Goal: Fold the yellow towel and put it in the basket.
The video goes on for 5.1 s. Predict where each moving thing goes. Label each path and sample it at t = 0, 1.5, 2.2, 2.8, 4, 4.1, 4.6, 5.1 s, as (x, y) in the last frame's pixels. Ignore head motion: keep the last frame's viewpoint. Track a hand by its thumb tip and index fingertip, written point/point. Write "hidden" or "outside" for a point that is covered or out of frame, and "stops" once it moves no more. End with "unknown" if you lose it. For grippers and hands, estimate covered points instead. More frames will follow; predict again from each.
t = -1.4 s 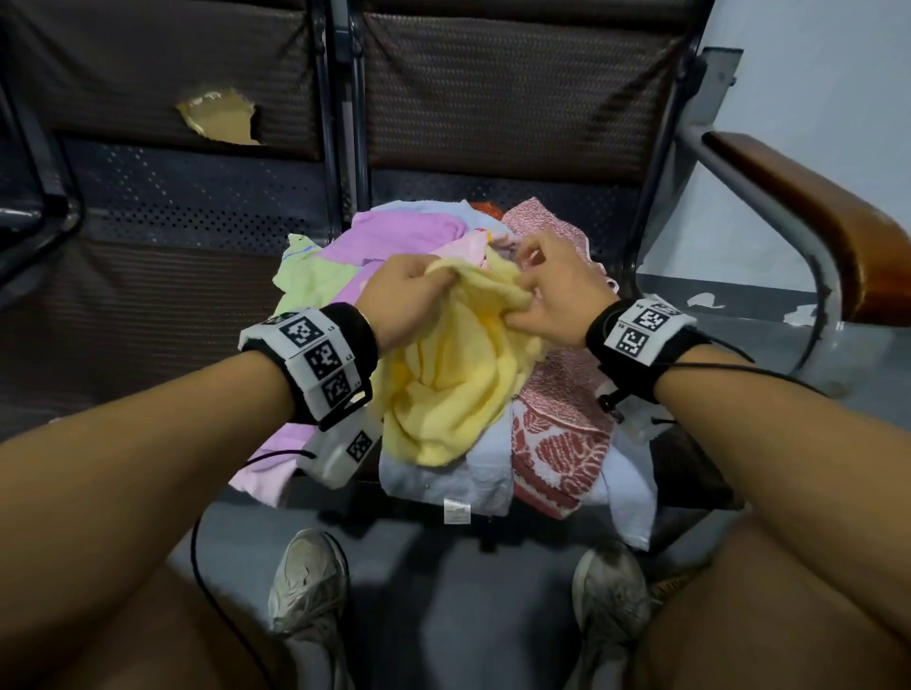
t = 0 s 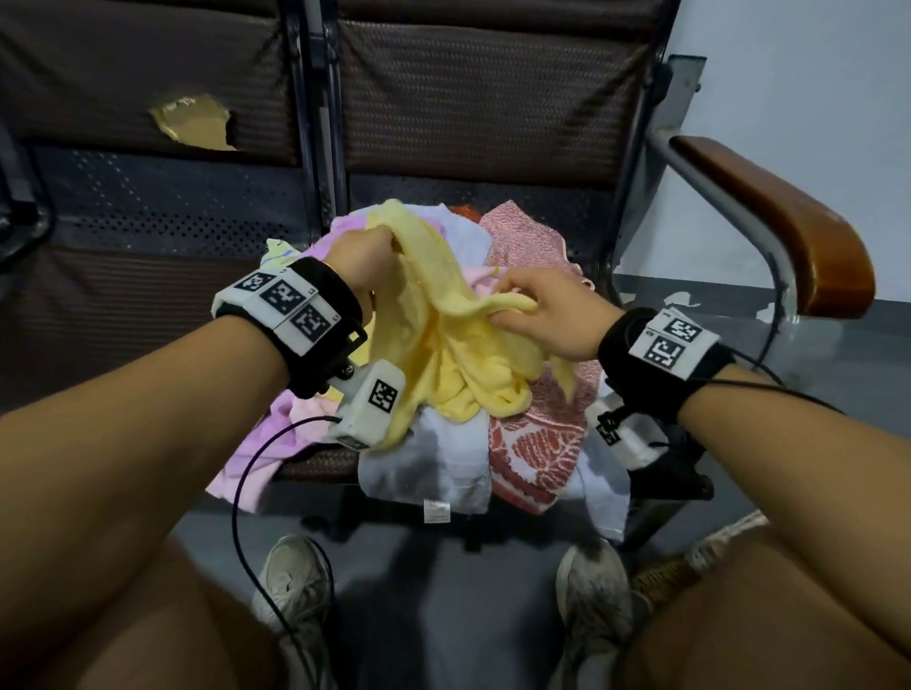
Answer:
yellow towel: (448, 334) (453, 327) (453, 331) (484, 240) (526, 253) (536, 262) (529, 110) (500, 303)
left hand: (395, 238)/(412, 247) (326, 256)/(349, 236) (301, 256)/(327, 251) (303, 38)/(296, 57) (479, 142)/(495, 122) (506, 124)/(512, 127) outside (444, 297)/(445, 307)
right hand: (491, 316)/(492, 307) (535, 278)/(548, 306) (557, 286)/(567, 299) (643, 84)/(656, 119) (595, 118)/(525, 100) (597, 100)/(537, 94) outside/(632, 9) (556, 312)/(557, 323)

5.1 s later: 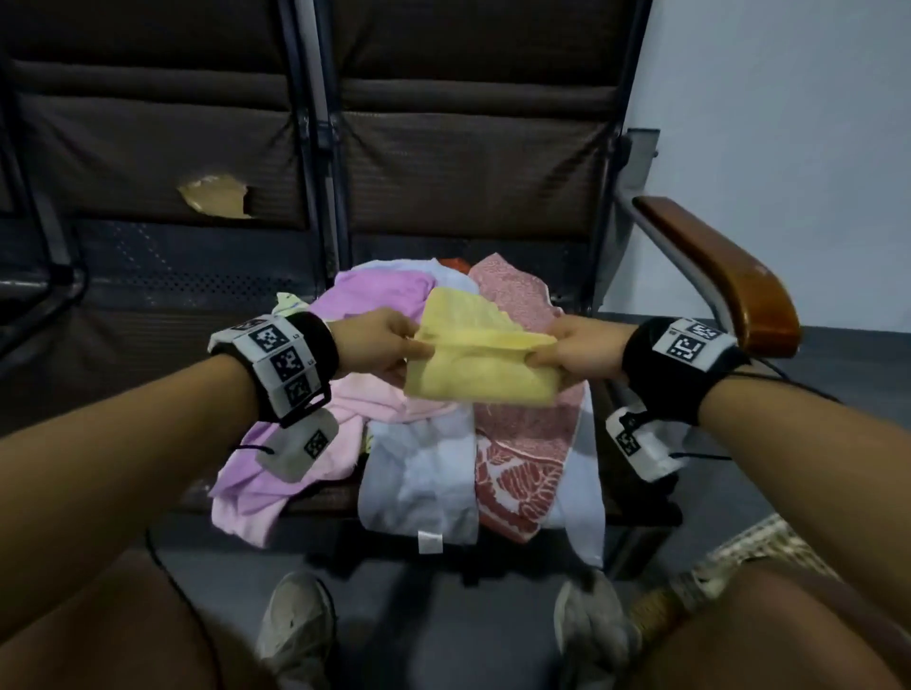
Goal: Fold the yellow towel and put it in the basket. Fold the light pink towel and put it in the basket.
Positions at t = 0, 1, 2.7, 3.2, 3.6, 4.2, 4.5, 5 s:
yellow towel: (478, 353) (478, 389) (510, 419) (779, 493) (865, 678) outside outside hidden
left hand: (429, 349)/(431, 357) (456, 375)/(467, 359) (503, 362)/(492, 341) (756, 517)/(741, 481) (819, 633)/(808, 638) (827, 655)/(794, 642) (820, 556)/(818, 561) (513, 382)/(507, 385)
right hand: (528, 359)/(530, 369) (492, 394)/(501, 393) (492, 396)/(489, 374) (796, 444)/(774, 437) (878, 651)/(873, 660) (843, 666)/(856, 675) (817, 551)/(808, 564) (530, 378)/(522, 382)

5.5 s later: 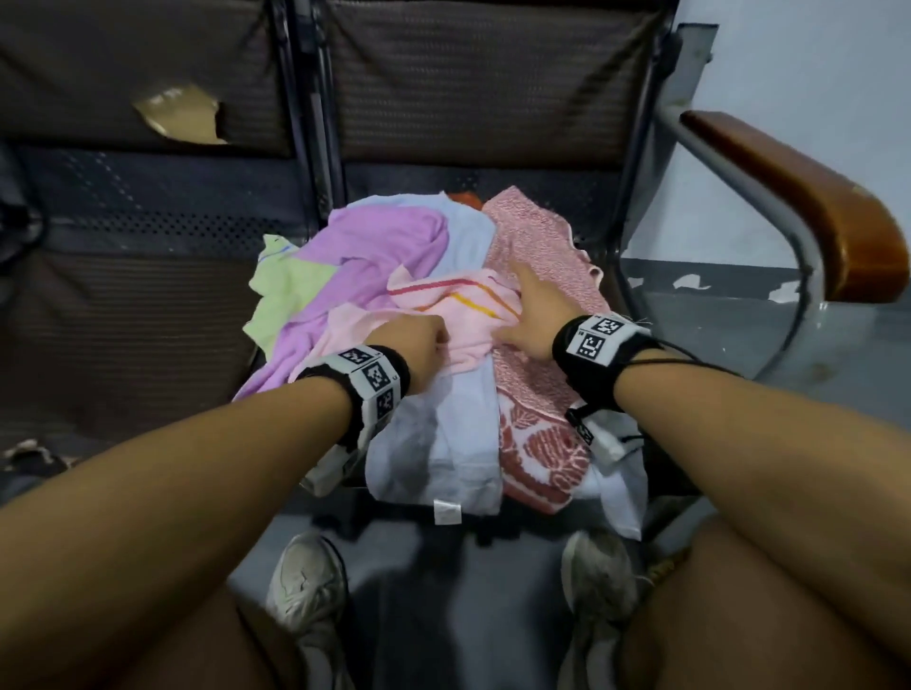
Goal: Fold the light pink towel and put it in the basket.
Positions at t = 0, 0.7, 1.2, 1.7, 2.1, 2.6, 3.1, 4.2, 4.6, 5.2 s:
light pink towel: (441, 316) (472, 318) (454, 323) (456, 322) (466, 303) (475, 329) (475, 338) (475, 320) (486, 315) (508, 240)
left hand: (443, 349)/(443, 338) (415, 287)/(410, 312) (387, 283)/(404, 304) (454, 230)/(474, 220) (432, 233)/(443, 225) (405, 243)/(416, 215) (461, 225)/(477, 226) (343, 257)/(354, 244) (370, 268)/(387, 260) (348, 55)/(354, 126)
right hand: (494, 332)/(506, 272) (563, 272)/(567, 248) (519, 273)/(517, 293) (464, 318)/(492, 347) (527, 240)/(513, 278) (527, 272)/(525, 311) (487, 301)/(520, 331) (590, 273)/(591, 301) (624, 291)/(593, 266) (664, 125)/(676, 167)

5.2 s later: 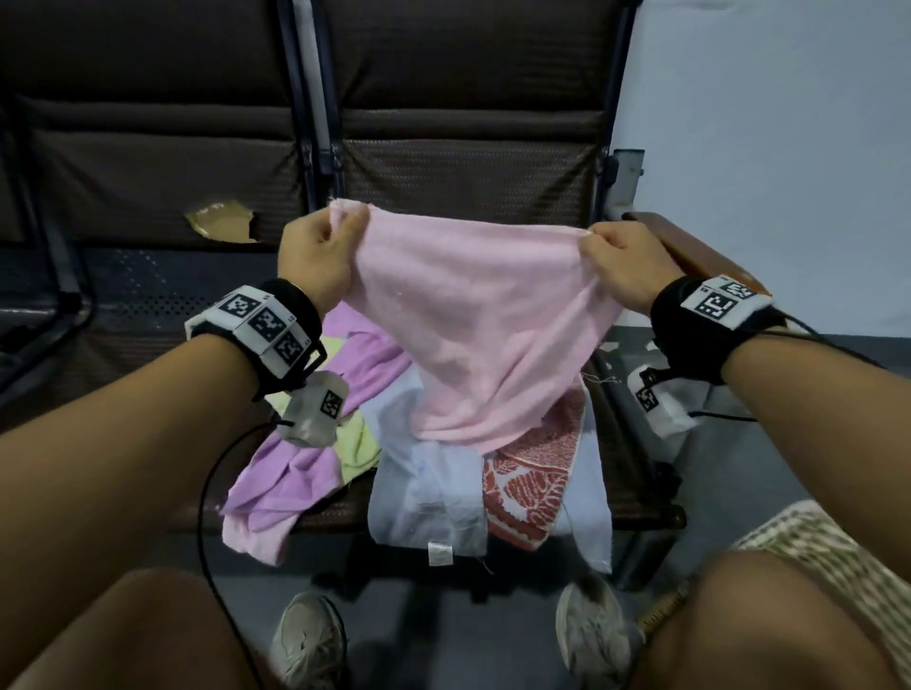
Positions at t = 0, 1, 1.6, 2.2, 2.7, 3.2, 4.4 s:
light pink towel: (477, 320) (493, 327) (507, 287) (485, 384) (490, 399) (479, 398) (495, 418)
left hand: (363, 202)/(365, 242) (462, 221)/(481, 227) (469, 156)/(470, 174) (442, 386)/(444, 396) (443, 357)/(443, 364) (453, 382)/(451, 376) (470, 384)/(446, 401)
right hand: (585, 238)/(595, 266) (535, 248)/(526, 243) (567, 173)/(567, 194) (537, 392)/(534, 401) (532, 367)/(536, 374) (499, 404)/(499, 397) (526, 413)/(536, 418)

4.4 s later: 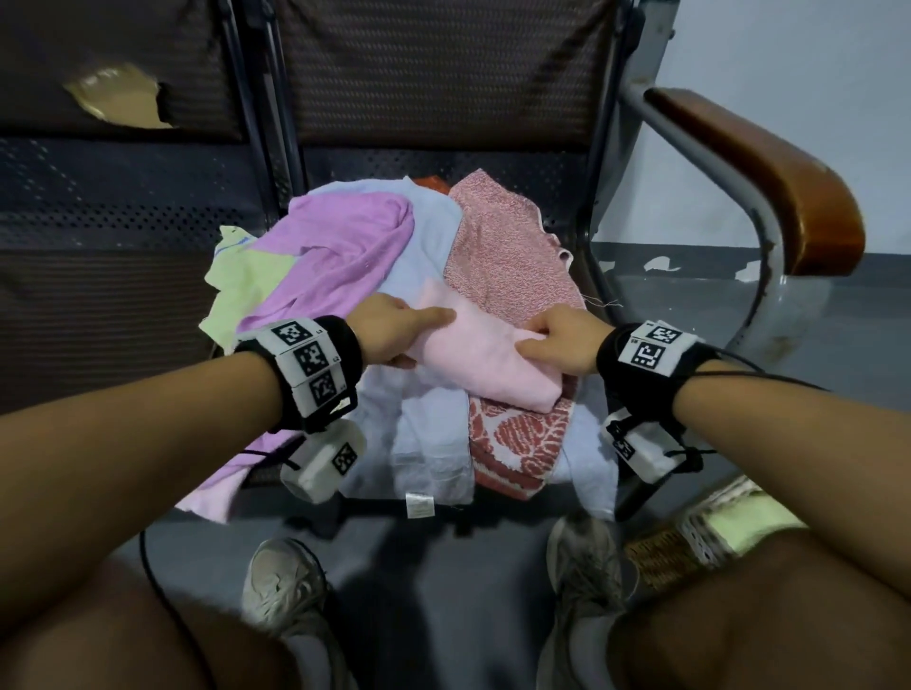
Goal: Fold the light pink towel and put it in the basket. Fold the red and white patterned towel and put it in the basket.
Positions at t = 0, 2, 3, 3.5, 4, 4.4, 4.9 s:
light pink towel: (484, 351) outside hidden hidden hidden hidden hidden
red and white patterned towel: (510, 292) (510, 292) (510, 292) (517, 309) (516, 307) (491, 337) (473, 335)
left hand: (454, 311)/(424, 333) outside/(902, 676) (499, 384)/(485, 366) (568, 398)/(518, 390) (516, 276)/(510, 306) (510, 320)/(493, 285) (444, 293)/(431, 243)
right hand: (521, 346)/(532, 350) outside (524, 357)/(521, 347) (545, 351)/(551, 359) (523, 333)/(511, 286) (506, 281)/(496, 255) (524, 263)/(513, 263)

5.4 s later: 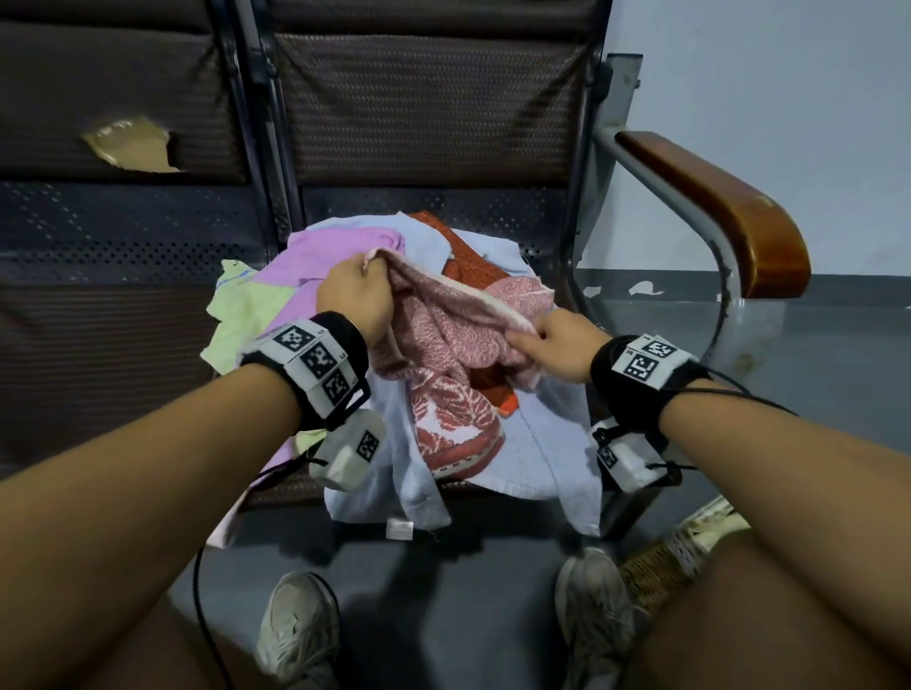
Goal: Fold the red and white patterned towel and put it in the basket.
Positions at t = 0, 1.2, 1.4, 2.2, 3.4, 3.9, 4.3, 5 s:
red and white patterned towel: (455, 356) (470, 326) (465, 309) (447, 331) (453, 274) (492, 275) (484, 278) (491, 165)
left hand: (370, 251)/(380, 274) (343, 250)/(373, 240) (332, 229)/(355, 211) (295, 264)/(331, 245) (298, 51)/(298, 66) (507, 87)/(503, 141) (438, 141)/(440, 105) (426, 85)/(404, 67)
right hand: (505, 334)/(531, 362) (509, 281)/(540, 315) (516, 265)/(542, 279) (522, 324)/(529, 325) (621, 74)/(625, 133) (514, 69)/(495, 125) (525, 142)/(473, 132) (561, 89)/(566, 107)

